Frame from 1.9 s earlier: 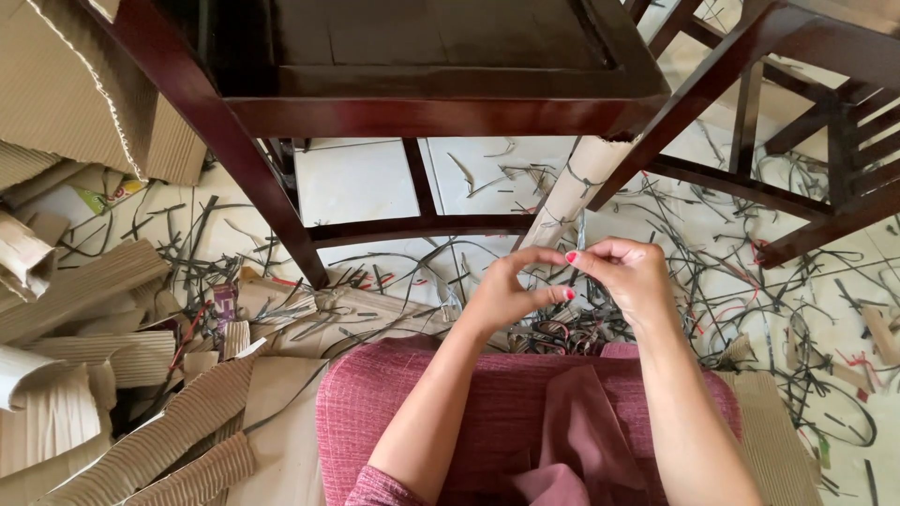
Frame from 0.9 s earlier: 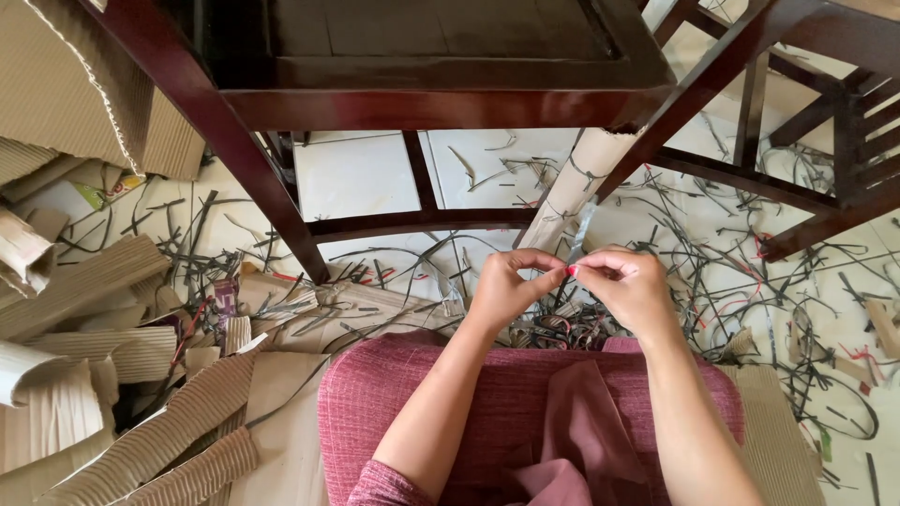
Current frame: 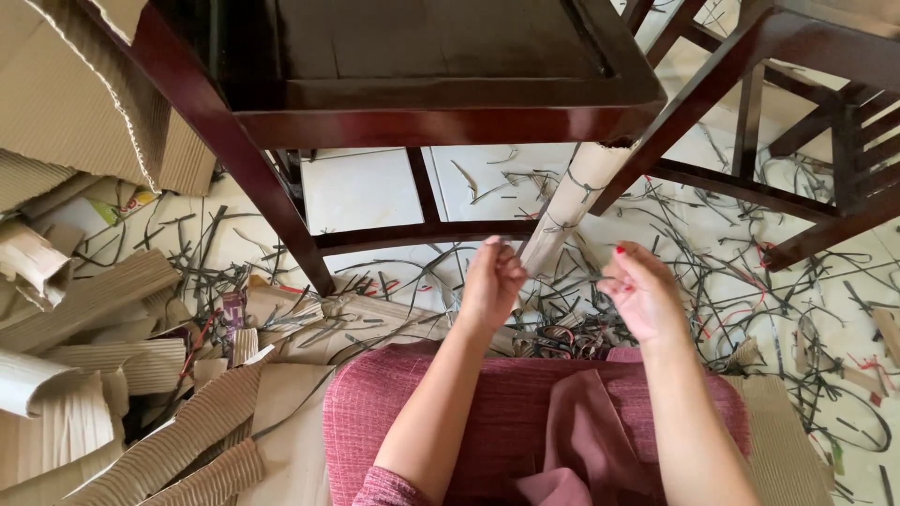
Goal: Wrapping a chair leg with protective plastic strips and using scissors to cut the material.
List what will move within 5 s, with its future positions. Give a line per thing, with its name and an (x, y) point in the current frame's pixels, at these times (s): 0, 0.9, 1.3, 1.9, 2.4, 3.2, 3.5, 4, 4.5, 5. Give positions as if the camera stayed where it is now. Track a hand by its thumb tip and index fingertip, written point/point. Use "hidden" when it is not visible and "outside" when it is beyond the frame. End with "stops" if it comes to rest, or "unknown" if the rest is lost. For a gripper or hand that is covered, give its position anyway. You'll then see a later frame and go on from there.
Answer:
thin grey plastic strip: (562, 267) (556, 263) (574, 260) (589, 252) (579, 239) (580, 298) (571, 298) (572, 307) (567, 300) (575, 289)
left hand: (499, 238)/(495, 247) (558, 259)/(558, 257) (570, 264)/(567, 257) (578, 271)/(578, 261) (561, 258)/(553, 252) (582, 322)/(582, 312) (563, 314)/(574, 311) (570, 302)/(569, 308) (574, 295)/(568, 283) (573, 287)/(555, 244)
right hand: (620, 255)/(617, 253) (552, 280)/(552, 277) (574, 247)/(576, 240) (599, 242)/(599, 236) (591, 238)/(595, 233) (578, 323)/(578, 327) (578, 321)/(577, 324) (579, 311)/(572, 317) (570, 305)/(565, 306) (582, 287)/(586, 284)

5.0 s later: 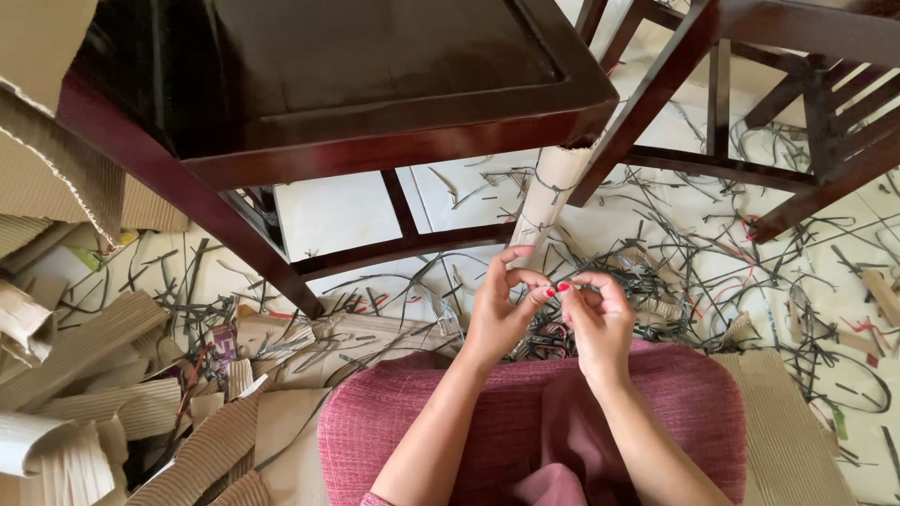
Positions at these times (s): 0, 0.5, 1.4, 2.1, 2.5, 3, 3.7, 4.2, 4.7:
left hand: (554, 289)/(532, 247) (555, 293)/(529, 237) (552, 294)/(516, 254) (549, 301)/(539, 242) (547, 293)/(537, 246) (557, 289)/(551, 259) (547, 283)/(542, 286) (548, 284)/(521, 278) (554, 288)/(553, 274)
right hand: (564, 286)/(568, 282) (561, 288)/(565, 276) (562, 286)/(566, 276) (559, 295)/(560, 285) (564, 292)/(560, 283) (565, 288)/(560, 285) (558, 292)/(551, 289) (557, 287)/(555, 292) (560, 276)/(560, 279)

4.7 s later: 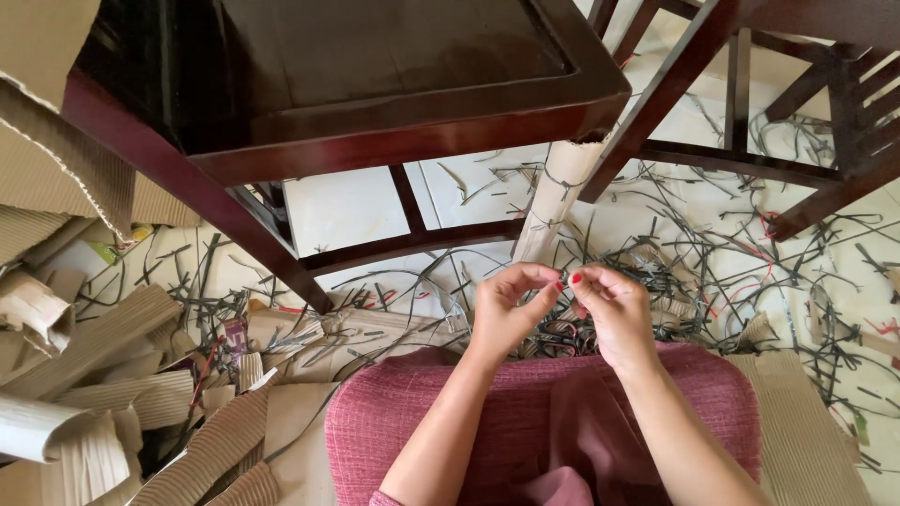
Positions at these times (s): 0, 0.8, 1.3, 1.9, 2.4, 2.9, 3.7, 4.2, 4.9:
thin grey plastic strip: (567, 280) (559, 275) (559, 277) (557, 276) (545, 271) (549, 275) (559, 263) (556, 277) (592, 239)
left hand: (560, 287)/(559, 273) (556, 272)/(556, 269) (551, 279)/(553, 273) (551, 280)/(553, 275) (520, 254)/(522, 253) (532, 259)/(538, 266) (532, 276)/(540, 283) (549, 283)/(548, 281) (489, 255)/(498, 243)
right hand: (567, 275)/(567, 277) (565, 276)/(563, 275) (566, 272)/(563, 278) (562, 274)/(561, 276) (559, 281)/(554, 278) (568, 284)/(567, 280) (588, 243)/(590, 243) (566, 290)/(557, 278) (675, 248)/(677, 238)

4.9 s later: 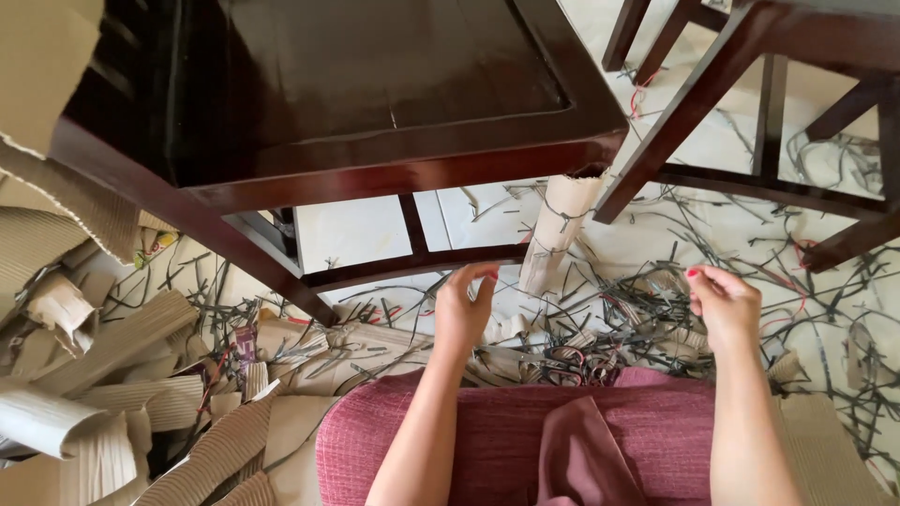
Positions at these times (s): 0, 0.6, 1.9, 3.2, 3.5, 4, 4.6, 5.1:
thin grey plastic strip: (598, 267) (547, 256) (538, 266) (546, 290) (544, 289) (538, 284) (544, 291) (541, 293)
left hand: (488, 280)/(497, 267) (490, 284)/(480, 269) (495, 288)/(479, 267) (541, 299)/(540, 300) (538, 289)/(548, 283) (536, 298)/(531, 286) (541, 303)/(532, 274) (533, 300)/(538, 299)
right hand: (688, 280)/(692, 268) (596, 244)/(596, 239) (518, 247)/(524, 240) (561, 295)/(561, 298) (544, 315)/(551, 318) (544, 299)/(541, 294) (547, 301)/(542, 298) (557, 292)/(550, 291)

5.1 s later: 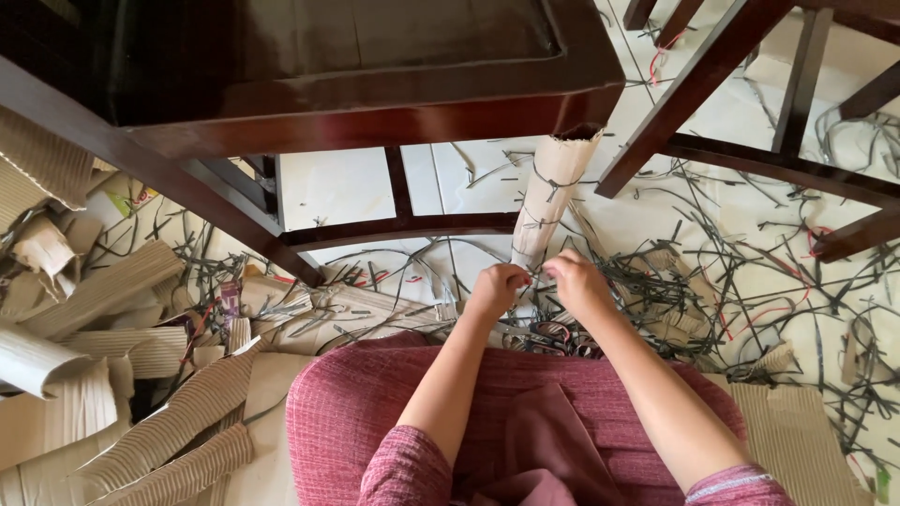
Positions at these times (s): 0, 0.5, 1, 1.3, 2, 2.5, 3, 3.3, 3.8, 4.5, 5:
thin grey plastic strip: (534, 271) (533, 250) (545, 265) (542, 258) (533, 254) (532, 254) (536, 256) (536, 256) (533, 255) (525, 248) (523, 252)
black-handled scissors: (551, 336) (551, 336) (551, 336) (551, 336) (551, 336) (551, 336) (551, 336) (551, 336) (551, 336) (550, 321) (594, 293)
left hand: (525, 278)/(531, 278) (487, 266)/(494, 268) (535, 263)/(548, 257) (542, 263)/(543, 260) (523, 254)/(526, 247) (527, 274)/(527, 247) (541, 258)/(538, 262) (536, 256)/(534, 260) (502, 249)/(507, 254) (524, 262)/(517, 261) (518, 265)/(515, 264)
right hand: (551, 272)/(544, 271) (575, 238)/(572, 238) (556, 279)/(555, 273) (545, 279)/(543, 265) (542, 259)/(536, 259) (540, 262)/(538, 258) (541, 266)/(535, 261) (540, 268)/(535, 263) (553, 257)/(551, 253) (544, 319)/(547, 307) (610, 315)/(617, 305)

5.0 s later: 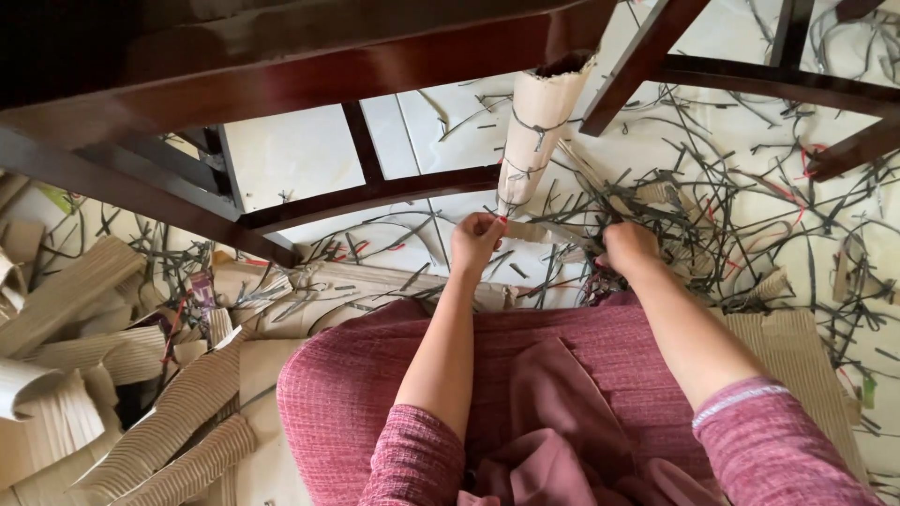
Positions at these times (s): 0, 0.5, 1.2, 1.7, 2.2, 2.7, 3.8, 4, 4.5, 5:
black-handled scissors: (584, 242) (596, 265) (563, 238) (575, 264) (573, 285) (566, 287) hidden hidden hidden hidden
wider dark grey plastic strip: hidden hidden hidden hidden hidden (473, 226) (512, 208) (524, 209) (488, 250) (500, 268)
left hand: (502, 223)/(499, 223) (496, 232)/(490, 224) (499, 241)/(505, 225) (502, 280)/(494, 255) (502, 281)/(507, 271) (478, 261)/(475, 242) (521, 273)/(500, 228) (527, 271)/(509, 218) (512, 264)/(452, 248) (497, 274)/(469, 221)
right hand: (601, 262)/(608, 251) (588, 281)/(591, 269) (571, 252)/(581, 257) (588, 283)/(612, 283) (555, 303)/(587, 269) (578, 295)/(593, 291) (514, 252)/(513, 251) (525, 229)/(524, 228) (509, 282)/(513, 258) (515, 293)/(521, 264)

